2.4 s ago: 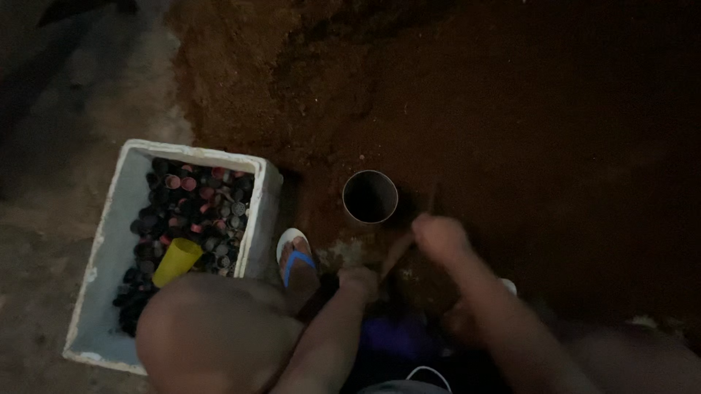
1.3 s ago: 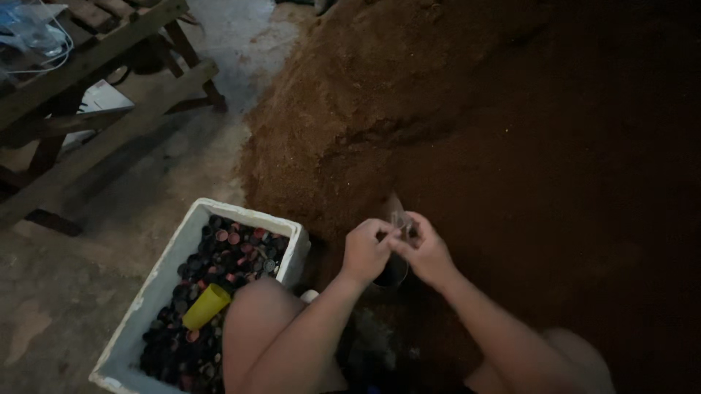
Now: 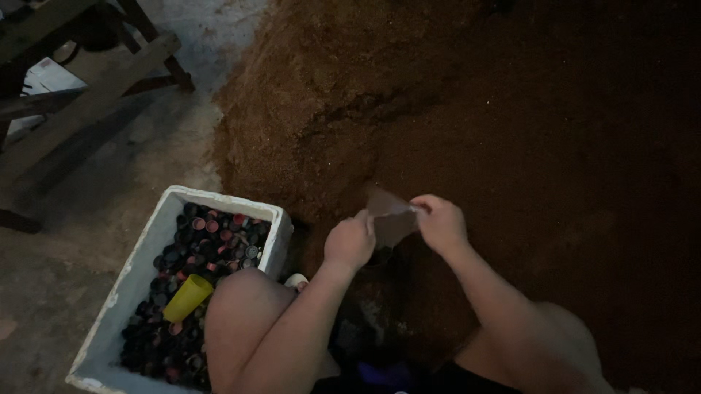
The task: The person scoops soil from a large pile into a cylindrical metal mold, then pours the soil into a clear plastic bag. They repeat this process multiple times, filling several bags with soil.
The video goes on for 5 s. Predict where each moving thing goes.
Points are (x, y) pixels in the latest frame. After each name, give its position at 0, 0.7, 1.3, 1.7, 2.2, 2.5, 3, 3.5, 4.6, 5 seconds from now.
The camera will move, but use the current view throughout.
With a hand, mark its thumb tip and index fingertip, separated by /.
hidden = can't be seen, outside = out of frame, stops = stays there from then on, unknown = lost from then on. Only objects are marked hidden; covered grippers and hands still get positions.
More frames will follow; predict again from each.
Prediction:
gray cylindrical tube mold: (381, 255) (381, 255) (381, 255) (381, 255) (381, 255) (381, 255) (369, 252) (389, 288) (400, 257) (408, 259)
clear plastic bag: (390, 216) (376, 220) (361, 215) (358, 204) (355, 196) (353, 193) (349, 192) (359, 189) (327, 174) (349, 167)
left hand: (372, 222)/(369, 221) (362, 225)/(367, 213) (351, 227)/(351, 212) (348, 231)/(328, 200) (339, 208)/(329, 193) (335, 213)/(329, 208) (327, 222)/(330, 235) (356, 215)/(353, 236) (338, 191)/(339, 197) (363, 219)/(373, 202)
right hand: (419, 213)/(413, 203) (393, 232)/(393, 212) (379, 239)/(381, 214) (378, 206)/(379, 203) (380, 204)/(379, 195) (375, 216)/(380, 198) (398, 220)/(387, 241) (384, 251)/(385, 268) (404, 275)/(410, 207) (411, 256)/(421, 204)

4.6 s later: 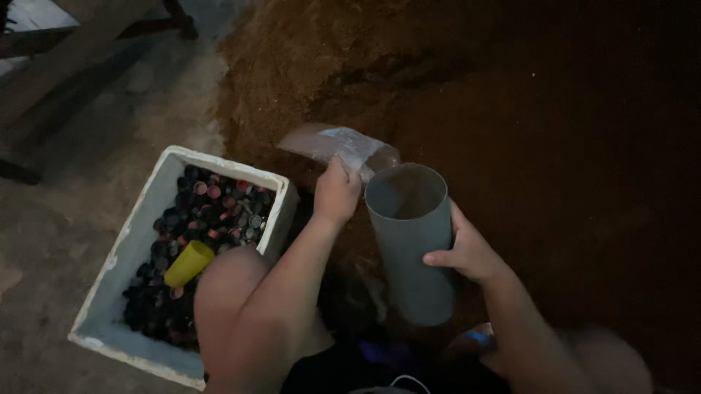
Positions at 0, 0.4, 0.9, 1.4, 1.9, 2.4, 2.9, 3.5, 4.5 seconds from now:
clear plastic bag: (340, 148) (365, 141) (364, 138) (368, 142) (399, 116) (408, 93) (397, 97) (413, 99) (408, 97)
left hand: (351, 168)/(351, 174) (376, 202)/(389, 182) (387, 213)/(387, 176) (409, 236)/(381, 182) (419, 218)/(393, 165) (394, 185)/(378, 161) (390, 185)/(380, 170) (384, 165)/(392, 153) (383, 181)/(390, 169)
right hand: (417, 267)/(429, 191) (426, 246)/(441, 188) (425, 243)/(437, 185) (414, 245)/(427, 187) (421, 223)/(445, 183) (426, 210)/(452, 176) (434, 207)/(449, 178) (427, 212)/(452, 177) (442, 207)/(459, 176)

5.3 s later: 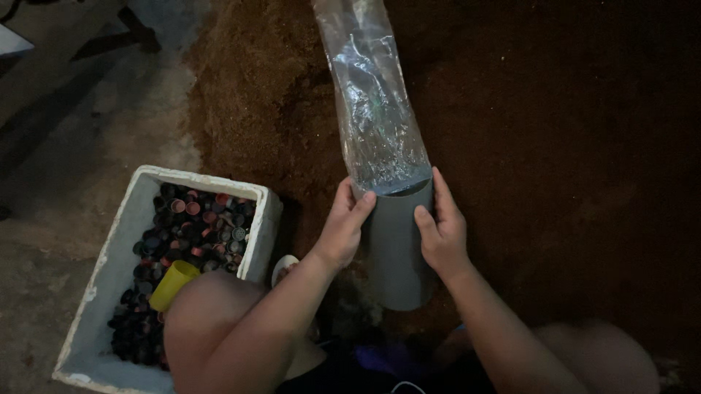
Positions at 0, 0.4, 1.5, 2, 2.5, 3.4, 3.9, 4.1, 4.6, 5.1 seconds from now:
gray cylindrical tube mold: (399, 242) (397, 245) (392, 251) (389, 254) (386, 258) (390, 259) (403, 239) stops
clear plastic bag: (372, 96) (369, 97) (363, 100) (363, 103) (361, 105) (386, 105) (417, 93) (413, 90) stops
left hand: (373, 194)/(367, 175) (381, 198)/(367, 188) (375, 203)/(368, 173) (381, 218)/(368, 178) (378, 215)/(360, 179) (390, 207)/(362, 169) (420, 227)/(354, 158) (421, 225)/(371, 162) (417, 218)/(368, 168) (421, 221)/(367, 159)
right hand: (422, 207)/(437, 172) (417, 211)/(437, 173) (408, 219)/(429, 189) (403, 224)/(426, 194) (397, 225)/(422, 194) (418, 196)/(419, 170) (433, 168)/(426, 162) (446, 163)/(438, 155) (429, 163)/(434, 151) (416, 181)/(443, 159)

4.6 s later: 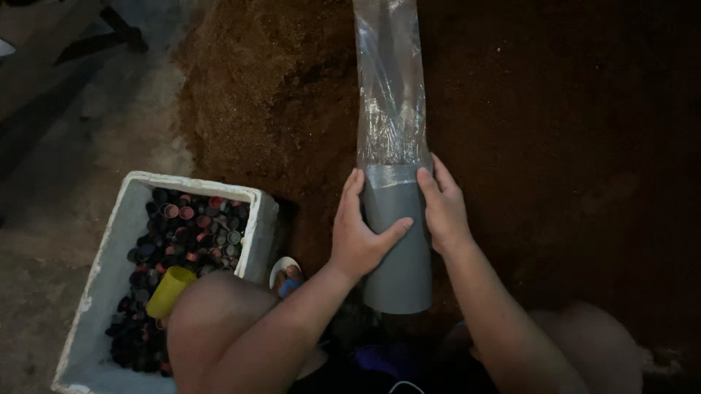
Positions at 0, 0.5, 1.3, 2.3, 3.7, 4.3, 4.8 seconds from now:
gray cylindrical tube mold: (396, 240) (396, 241) (397, 238) (360, 199) (308, 267) (314, 224) (340, 174)
clear plastic bag: (391, 90) (396, 89) (418, 83) (390, 308) (339, 339) (332, 304) (341, 282)
left hand: (410, 222)/(358, 172) (414, 226)/(357, 162) (417, 226)/(363, 153) (332, 206)/(366, 174) (316, 281)/(289, 296) (317, 239)/(299, 248) (351, 217)/(319, 196)
right hand: (420, 164)/(427, 151) (408, 184)/(436, 159) (419, 169)/(441, 142) (355, 258)/(386, 197) (307, 293)/(327, 293) (316, 244)/(329, 246) (345, 222)/(362, 194)

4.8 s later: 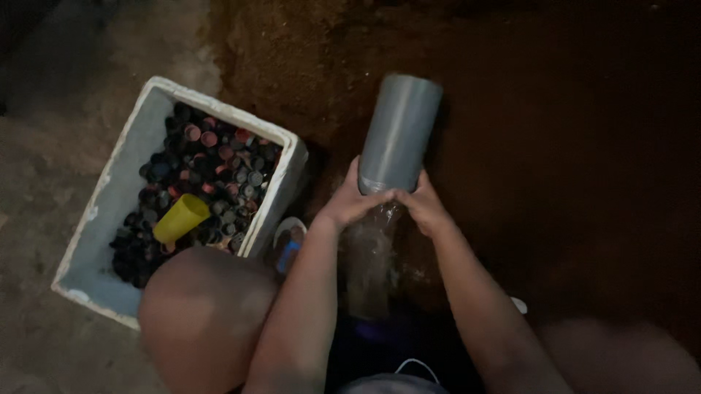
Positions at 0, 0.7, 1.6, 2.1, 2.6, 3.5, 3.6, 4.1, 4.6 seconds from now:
gray cylindrical tube mold: (399, 135) (460, 121) (407, 141) (371, 204) (348, 252) (381, 182) (381, 179) (405, 155) (426, 153)
clear plastic bag: (370, 254) (411, 248) (385, 262) (348, 288) (331, 317) (361, 248) (360, 248) (372, 247) (386, 255)
left hand: (407, 191)/(368, 154) (444, 232)/(398, 140) (412, 222)/(365, 171) (379, 273)/(342, 243) (356, 300)/(328, 294) (375, 231)/(347, 204) (378, 228)/(352, 204) (399, 227)/(374, 171) (414, 247)/(376, 166)
right hand: (388, 190)/(410, 161) (428, 225)/(485, 139) (392, 221)/(414, 173) (358, 250)/(369, 242) (344, 280)/(337, 297) (366, 212)/(380, 218) (366, 209)/(378, 215) (381, 208)/(409, 181) (388, 226)/(445, 163)

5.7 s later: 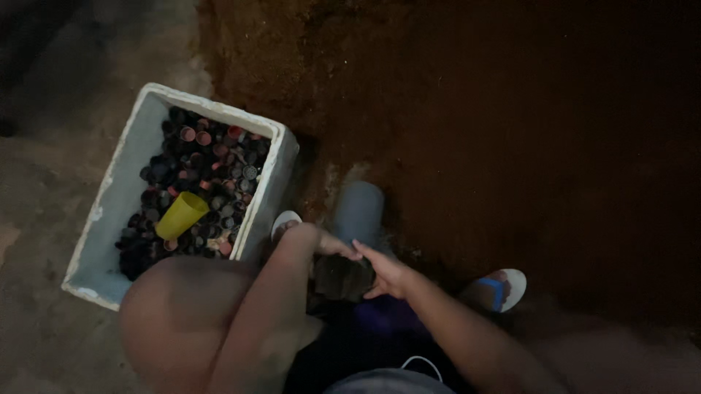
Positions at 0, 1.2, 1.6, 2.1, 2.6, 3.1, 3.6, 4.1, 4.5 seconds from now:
gray cylindrical tube mold: (357, 214) (391, 158) (406, 135) (401, 124) (400, 134) (371, 219) (388, 201) (397, 192) (408, 163)
clear plastic bag: (341, 278) (356, 234) (364, 225) (388, 219) (372, 232) (339, 276) (351, 260) (358, 252) (367, 234)
left hand: (355, 260)/(327, 249) (387, 207)/(360, 168) (395, 199)/(366, 157) (399, 207)/(360, 137) (388, 217)/(355, 155) (361, 255)/(332, 245) (374, 240)/(356, 230) (389, 229)/(360, 218) (407, 209)/(376, 197)
right hand: (349, 236)/(360, 255) (377, 188)/(387, 192) (388, 180)/(418, 159) (446, 153)/(423, 130) (397, 196)/(412, 162) (360, 238)/(358, 253) (374, 219)/(375, 238) (377, 212)/(385, 226) (391, 190)/(403, 196)

